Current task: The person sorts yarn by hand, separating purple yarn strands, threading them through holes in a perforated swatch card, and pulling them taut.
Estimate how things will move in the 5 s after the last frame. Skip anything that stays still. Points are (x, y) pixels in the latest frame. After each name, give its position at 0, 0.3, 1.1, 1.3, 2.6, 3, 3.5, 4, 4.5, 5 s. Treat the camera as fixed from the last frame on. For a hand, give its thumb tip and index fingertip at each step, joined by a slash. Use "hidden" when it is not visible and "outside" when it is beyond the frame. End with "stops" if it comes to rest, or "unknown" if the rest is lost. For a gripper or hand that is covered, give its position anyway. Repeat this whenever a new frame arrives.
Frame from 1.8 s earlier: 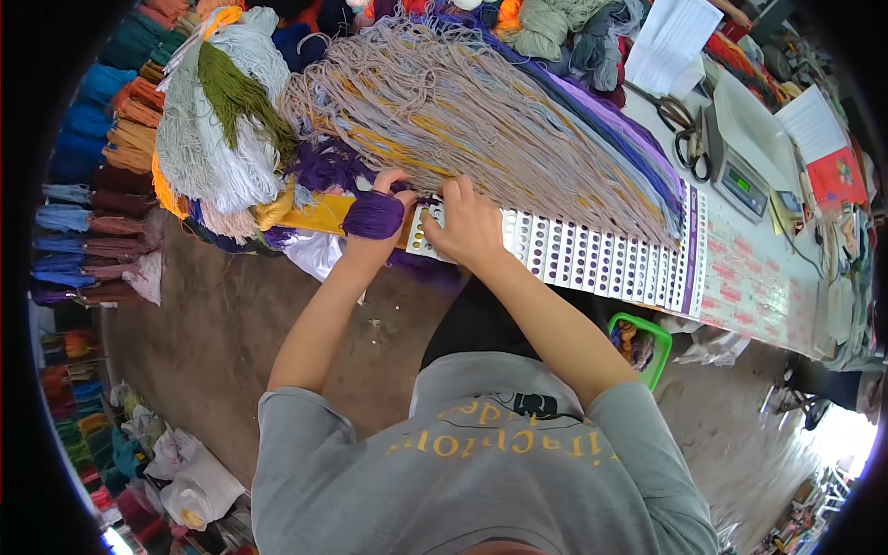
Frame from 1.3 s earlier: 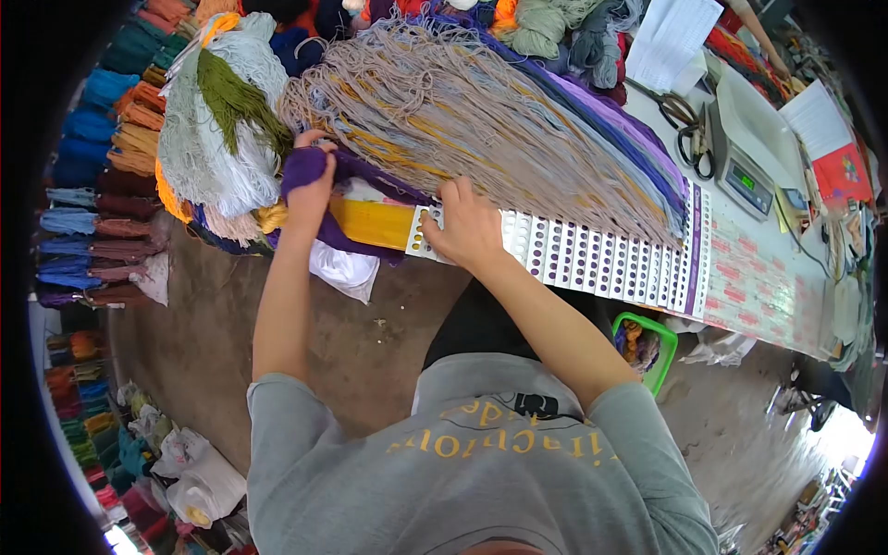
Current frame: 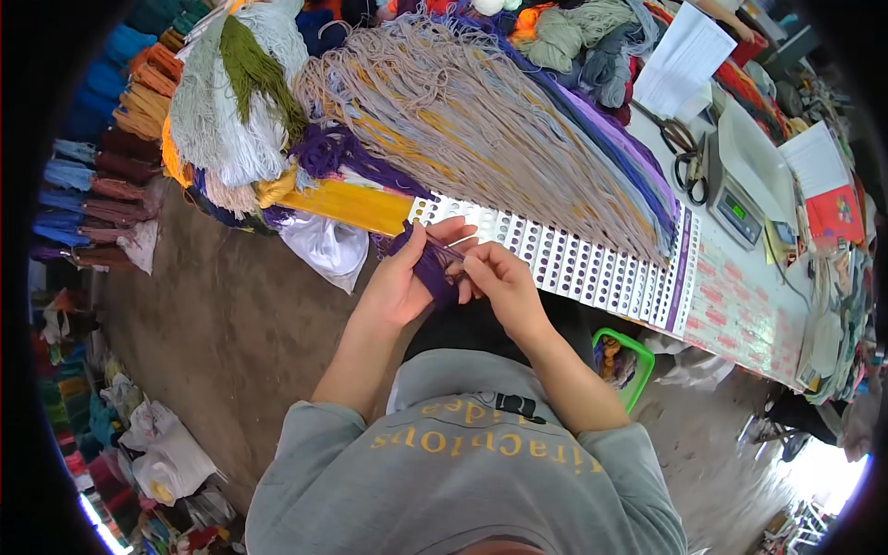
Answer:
dark purple yarn bundle: (427, 266) (421, 264) (419, 263) (417, 262) (426, 271) (422, 268) (428, 274) (442, 277) (429, 278) (380, 287)
small bunch of purple yarn strands: hidden hidden hidden hidden (492, 254) (492, 253) (497, 250) (486, 261) (491, 259) (629, 252)
left hand: (416, 222)/(461, 221) (411, 225)/(453, 223) (414, 223)/(454, 221) (412, 220)/(454, 228) (421, 228)/(461, 226) (420, 226)/(460, 228) (419, 224)/(469, 233) (442, 239)/(488, 244) (414, 227)/(456, 232) (281, 265)/(286, 285)
right hand: (470, 258)/(464, 266) (484, 259)/(476, 270) (489, 257)/(482, 271) (462, 287)/(456, 303) (498, 258)/(489, 275) (498, 260)/(489, 276) (496, 259)/(487, 272) (472, 274)/(468, 274) (480, 268)/(477, 278) (789, 240)/(777, 225)

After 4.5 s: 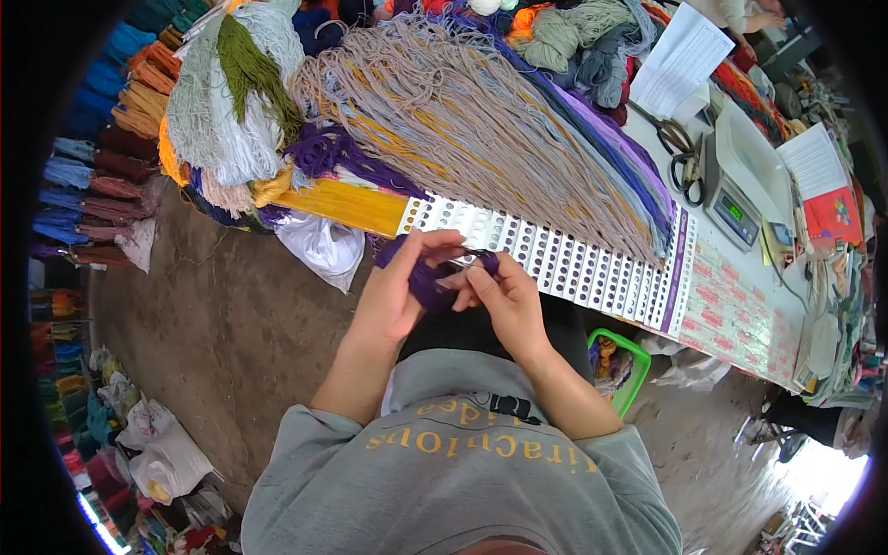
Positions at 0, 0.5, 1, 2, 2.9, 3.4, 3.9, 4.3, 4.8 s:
dark purple yarn bundle: (422, 279) (375, 287) (297, 319) (407, 238) (366, 223) (377, 185) (263, 177) (353, 190) (386, 202)
small bunch of purple yarn strands: (484, 259) (623, 254) (765, 266) (580, 240) (563, 237) (543, 234) (368, 171) (402, 186) (406, 186)
left hand: (408, 228)/(449, 232) (277, 265)/(281, 285) (222, 292)/(232, 280) (440, 204)/(443, 211) (384, 166)/(391, 174) (420, 183)/(418, 187) (304, 145)/(298, 140) (389, 181)/(389, 173) (420, 203)/(425, 192)
right hand: (473, 268)/(470, 278) (786, 242)/(773, 226) unknown

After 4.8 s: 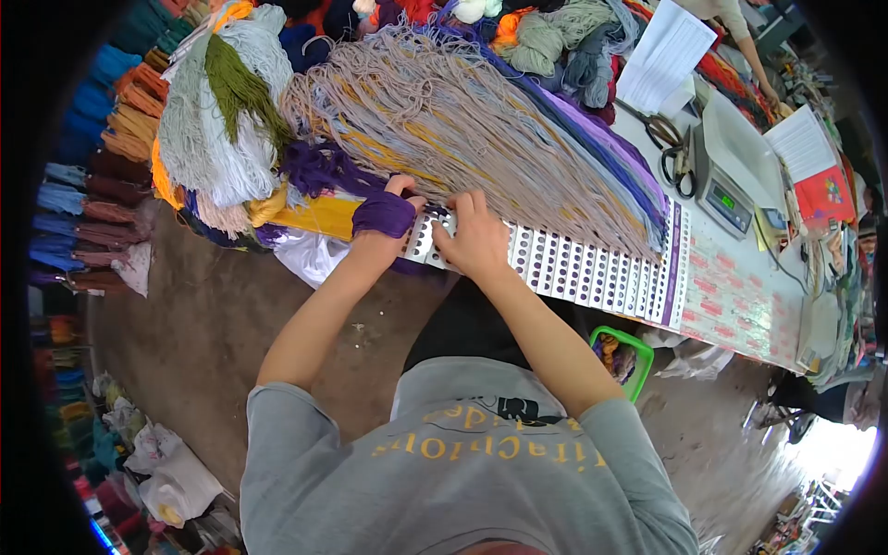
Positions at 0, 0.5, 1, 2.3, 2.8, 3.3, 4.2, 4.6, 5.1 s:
dark purple yarn bundle: (383, 215) (321, 168) (361, 226) (427, 277) (441, 273) (424, 267) (424, 276) (442, 272) (436, 274)
small bunch of purple yarn strands: (402, 198) (382, 184) (379, 185) hidden hidden hidden hidden hidden hidden
small bunch of purple yarn strands: hidden hidden hidden hidden hidden (473, 278) (506, 244) (486, 264) (500, 259)
left hand: (417, 214)/(421, 203) (351, 163)/(350, 154) (372, 170)/(395, 181) (418, 242)/(460, 239) (436, 243)/(477, 242) (424, 236)/(460, 236) (419, 237)/(468, 253) (459, 252)/(494, 250) (430, 235)/(463, 228)
right hand: (437, 225)/(456, 207) (438, 227)/(457, 209) (435, 228)/(455, 210) (465, 277)/(463, 280) (469, 279)/(470, 281) (494, 268)/(483, 290) (541, 243)/(523, 255) (468, 275)/(466, 277) (501, 272)/(497, 283)

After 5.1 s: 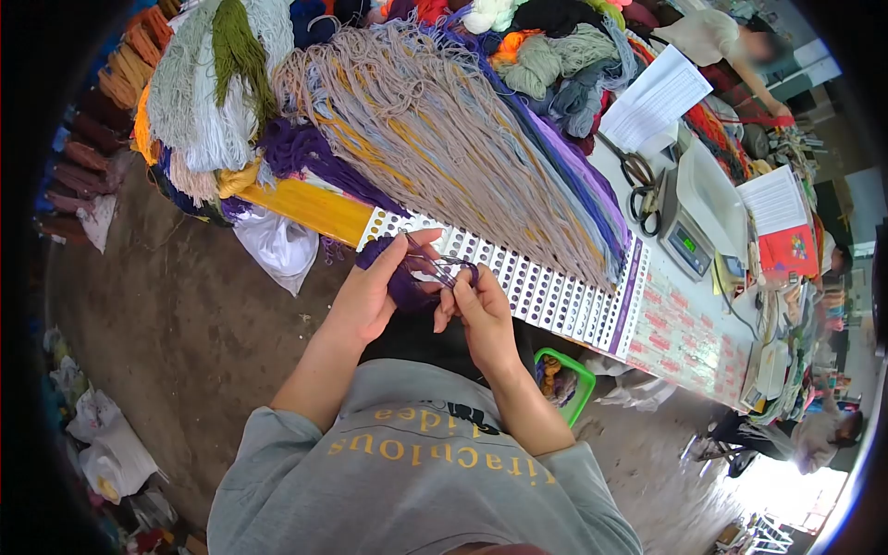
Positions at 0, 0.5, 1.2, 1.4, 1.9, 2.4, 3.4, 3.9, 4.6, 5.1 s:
dark purple yarn bundle: (397, 275) (393, 272) (395, 276) (390, 277) (393, 275) (393, 273) (410, 289) (411, 291) (319, 273) (229, 275)
small bunch of purple yarn strands: (462, 269) (463, 272) (463, 277) (455, 280) (456, 283) (462, 284) (450, 280) (469, 278) (600, 278) (684, 288)
left hand: (397, 235)/(430, 233) (400, 236)/(434, 235) (404, 242)/(439, 243) (406, 245)/(439, 244) (406, 241)/(437, 242) (405, 240)/(438, 243) (420, 261)/(462, 264) (415, 251)/(451, 254) (209, 247)/(217, 236) (161, 221)/(178, 225)
right hand: (461, 282)/(456, 291) (461, 286)/(456, 295) (464, 298)/(447, 281) (461, 298)/(442, 286) (457, 297)/(448, 304) (464, 298)/(455, 305) (433, 288)/(430, 287) (455, 286)/(445, 292) (798, 280)/(791, 286) (866, 283)/(859, 288)

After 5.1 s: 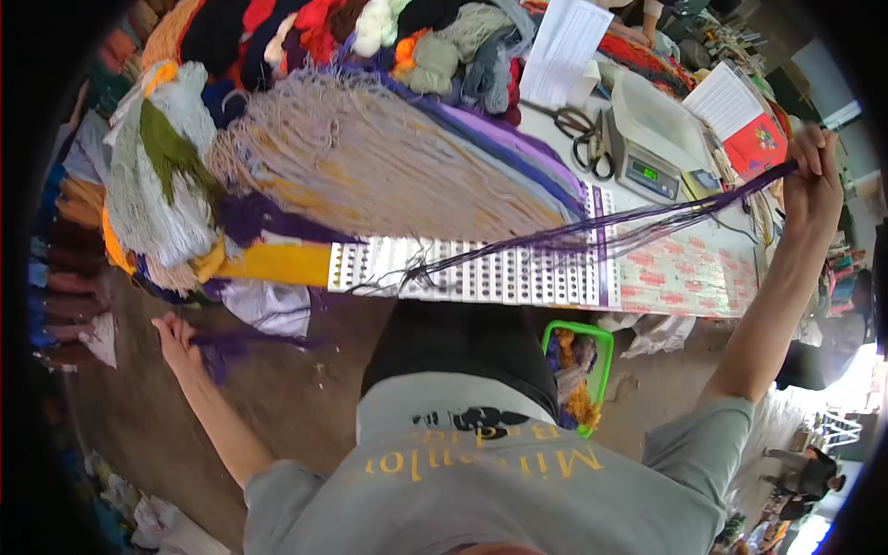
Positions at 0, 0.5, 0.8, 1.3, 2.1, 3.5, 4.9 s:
dark purple yarn bundle: (229, 347) (217, 361) (282, 308) (336, 264) (312, 253) (312, 252) (211, 229)
small bunch of purple yarn strands: (638, 216) (686, 234) (569, 249) (505, 251) (490, 253) (324, 235) (294, 225)
left hand: (155, 319)/(170, 317) (137, 353)/(144, 333) (254, 243)/(279, 232) (362, 245)/(372, 254) (353, 234)/(356, 240) (351, 242)/(346, 232) (229, 202)/(229, 192)
right hand: (832, 136)/(825, 144) (814, 183)/(807, 181) (484, 217)/(482, 198) (387, 241)/(392, 240) (383, 242)/(391, 232) (389, 240)/(395, 234) (374, 249)/(388, 236)

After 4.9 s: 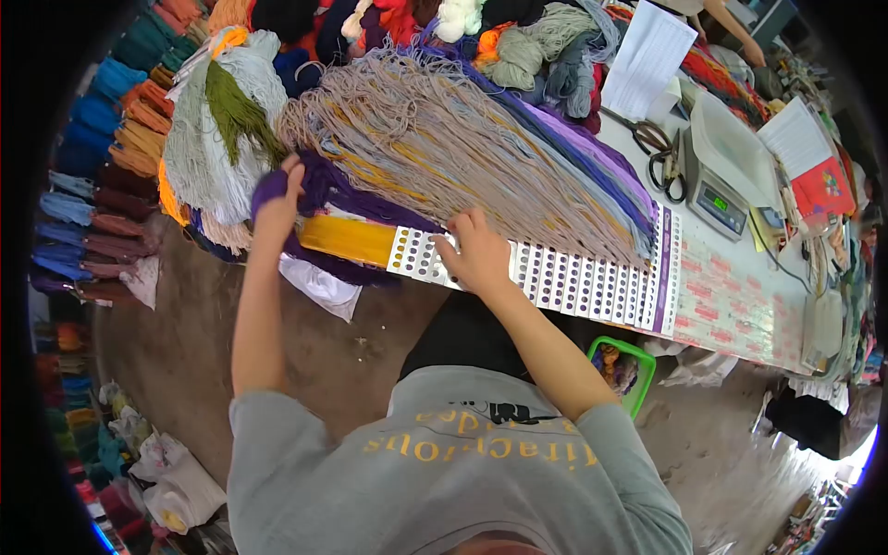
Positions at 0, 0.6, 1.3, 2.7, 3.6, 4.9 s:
dark purple yarn bundle: (273, 194) (438, 296) (436, 293) (443, 295) (422, 293) (434, 302)
left hand: (296, 171)/(297, 160) (437, 266)/(475, 265) (426, 255)/(469, 256) (443, 266)/(485, 265) (417, 257)/(456, 254) (421, 261)/(475, 262)
right hand: (441, 238)/(457, 227) (460, 298)/(458, 298) (497, 288)/(489, 300) (464, 297)/(468, 300) (492, 284)/(486, 301) (475, 288)/(468, 295)

